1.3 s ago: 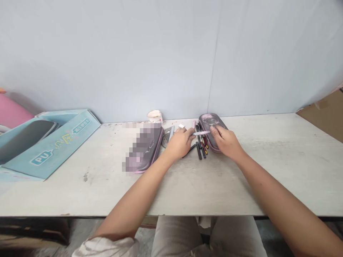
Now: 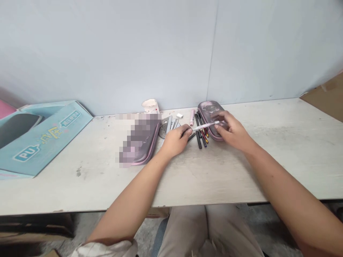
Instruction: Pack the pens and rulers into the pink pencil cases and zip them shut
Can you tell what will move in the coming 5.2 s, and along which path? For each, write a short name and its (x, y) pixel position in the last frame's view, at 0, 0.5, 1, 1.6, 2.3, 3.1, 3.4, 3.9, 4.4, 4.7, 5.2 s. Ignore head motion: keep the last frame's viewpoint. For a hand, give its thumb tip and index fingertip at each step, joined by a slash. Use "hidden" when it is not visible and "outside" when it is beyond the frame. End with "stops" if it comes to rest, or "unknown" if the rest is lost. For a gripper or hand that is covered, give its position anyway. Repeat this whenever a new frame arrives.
pink-purple embossed pencil case: (140, 141) (140, 141) (140, 141) (140, 141) (140, 141) (130, 143) (140, 141) (164, 154) (189, 148) (188, 87) (227, 113)
pink-purple embossed pencil case: (213, 119) (213, 119) (213, 119) (213, 119) (213, 119) (211, 121) (203, 122) (209, 118) stops
slim white and pink pen: (205, 126) (206, 126) (209, 121) (205, 124) (196, 127) (182, 135) stops
left hand: (192, 131)/(192, 136) (192, 131)/(192, 135) (188, 129)/(188, 134) (183, 128)/(184, 128) (187, 132)/(187, 131) (160, 122)/(154, 116) (145, 132)/(134, 138) (170, 156)/(170, 135) (202, 154)/(192, 134) (163, 61)/(178, 80) (214, 103)/(230, 107)
right hand: (214, 127)/(212, 120) (215, 124)/(213, 123) (221, 121)/(219, 117) (215, 126)/(212, 123) (213, 125)/(212, 127) (214, 126)/(219, 118) (203, 132)/(205, 124) (215, 114)/(203, 108) (236, 116)/(228, 122) (245, 117)/(235, 124) (285, 129)/(262, 120)

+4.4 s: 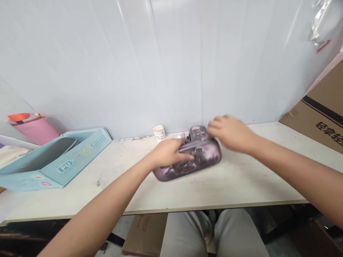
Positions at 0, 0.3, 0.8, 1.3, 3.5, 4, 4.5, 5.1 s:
pink-purple embossed pencil case: (188, 159) (185, 117) (219, 133) (274, 146) (282, 117) (256, 122) (239, 120) (259, 122)
translucent grey rulers and protractor: hidden hidden hidden (291, 143) (245, 137) stops
bunch of dark pens and pencils: hidden hidden hidden (279, 154) (246, 139) stops
left hand: (194, 158)/(189, 147) (170, 107)/(179, 114) (204, 126)/(217, 129) (252, 127)/(258, 136) (258, 125)/(259, 126) unknown
right hand: (214, 133)/(211, 138) (219, 134)/(216, 139) (250, 141)/(238, 137) (290, 141)/(281, 137) (314, 120)/(308, 119) (261, 135)/(251, 137) (262, 142)/(257, 146) (294, 145)/(285, 146)

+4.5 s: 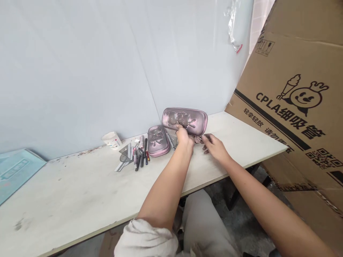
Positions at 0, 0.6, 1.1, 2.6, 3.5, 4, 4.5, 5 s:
pink-purple embossed pencil case: (185, 121) (197, 121) (245, 142) (218, 132) stops
slim white and pink pen: hidden hidden hidden hidden (193, 132) (199, 128) (202, 126) (199, 129)
left hand: (178, 123)/(185, 120) (187, 119)/(186, 119) (237, 133)/(232, 127) unknown
right hand: (202, 138)/(201, 142) (224, 136)/(220, 137) (243, 112)/(241, 108) (186, 156)/(191, 157) (195, 129)/(196, 130) (207, 126)/(206, 129) (208, 125)/(206, 123) (206, 125)/(206, 127)

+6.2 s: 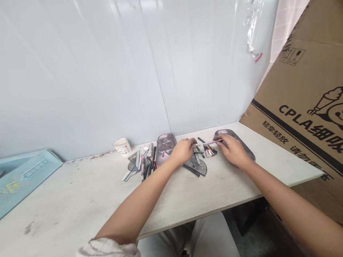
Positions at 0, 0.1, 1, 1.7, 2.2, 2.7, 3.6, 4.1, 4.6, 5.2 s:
pink-purple embossed pencil case: (237, 143) (237, 143) (237, 143) (232, 145) (215, 141) stops
pink-purple embossed pencil case: (166, 148) (166, 148) (166, 148) (166, 148) (166, 148) (165, 149) (170, 145) (134, 147) (139, 153) (147, 159)
slim white and pink pen: (213, 142) (210, 144) (209, 147) (200, 149) hidden hidden hidden hidden hidden hidden
pale pink highlighter: (197, 145) (197, 145) (197, 145) (197, 145) (190, 142) (190, 139) stops
translucent grey rulers and protractor: (197, 166) (197, 166) (197, 166) (196, 160) (186, 150) (181, 149) hidden hidden hidden hidden
bunch of dark pens and pencils: (209, 149) (209, 149) (209, 149) (209, 149) (206, 147) (202, 149) (194, 152) stops
left hand: (195, 146)/(197, 145) (198, 147)/(200, 148) (198, 149)/(201, 146) (212, 173)/(206, 158) (213, 157)/(205, 145) (182, 150)/(177, 141) (165, 146)/(157, 143) (129, 159)/(124, 147) (137, 162)/(137, 150) (145, 167)/(145, 155)
right hand: (218, 143)/(213, 142) (218, 144)/(213, 142) (219, 147)/(217, 148) (230, 147)/(231, 141) (215, 142)/(215, 136) (190, 149)/(189, 145) (174, 151)/(178, 142) (169, 155)/(169, 149) (151, 163)/(159, 157) (160, 164)/(163, 161)

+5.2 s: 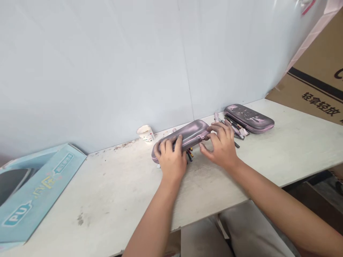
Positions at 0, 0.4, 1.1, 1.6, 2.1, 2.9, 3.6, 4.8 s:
pink-purple embossed pencil case: (181, 140) (181, 140) (184, 137) (194, 136) (180, 127) (165, 128) (176, 128) (184, 147)
left hand: (182, 148)/(181, 136) (182, 147)/(181, 135) (181, 148)/(182, 134) (187, 146)/(184, 135) (183, 140)/(176, 133) (168, 137)/(170, 137) (179, 139)/(175, 139) (182, 142)/(176, 139)
right hand: (203, 143)/(205, 140) (202, 143)/(204, 139) (215, 136)/(213, 136) (223, 128)/(221, 129) (213, 138)/(212, 139) (217, 128)/(215, 130) (216, 129)/(215, 129) (196, 150)/(200, 143)

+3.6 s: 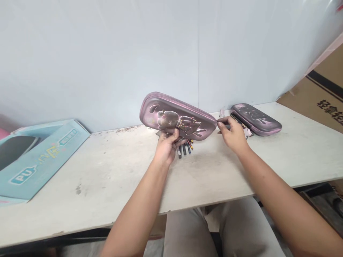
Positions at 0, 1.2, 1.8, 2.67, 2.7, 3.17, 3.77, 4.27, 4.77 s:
pink-purple embossed pencil case: (178, 116) (186, 134) (202, 134) (223, 130) (224, 130) (222, 131) (228, 130) stops
pale pink highlighter: hidden hidden hidden (182, 126) (182, 126) (178, 125) (186, 128) (164, 146) (149, 136)
left hand: (180, 128)/(176, 128) (182, 131)/(177, 128) (189, 134)/(176, 123) (215, 142)/(207, 131) (215, 142)/(208, 131) (182, 127)/(173, 127) (185, 130)/(188, 141) (171, 133)/(176, 141) (155, 129)/(161, 133)
right hand: (218, 123)/(217, 124) (195, 140)/(200, 135) (227, 138)/(221, 131) (247, 132)/(248, 131) (247, 132)/(249, 130) (241, 131)/(240, 128) (208, 126)/(207, 119) (167, 131)/(168, 130) (155, 126)/(156, 124)

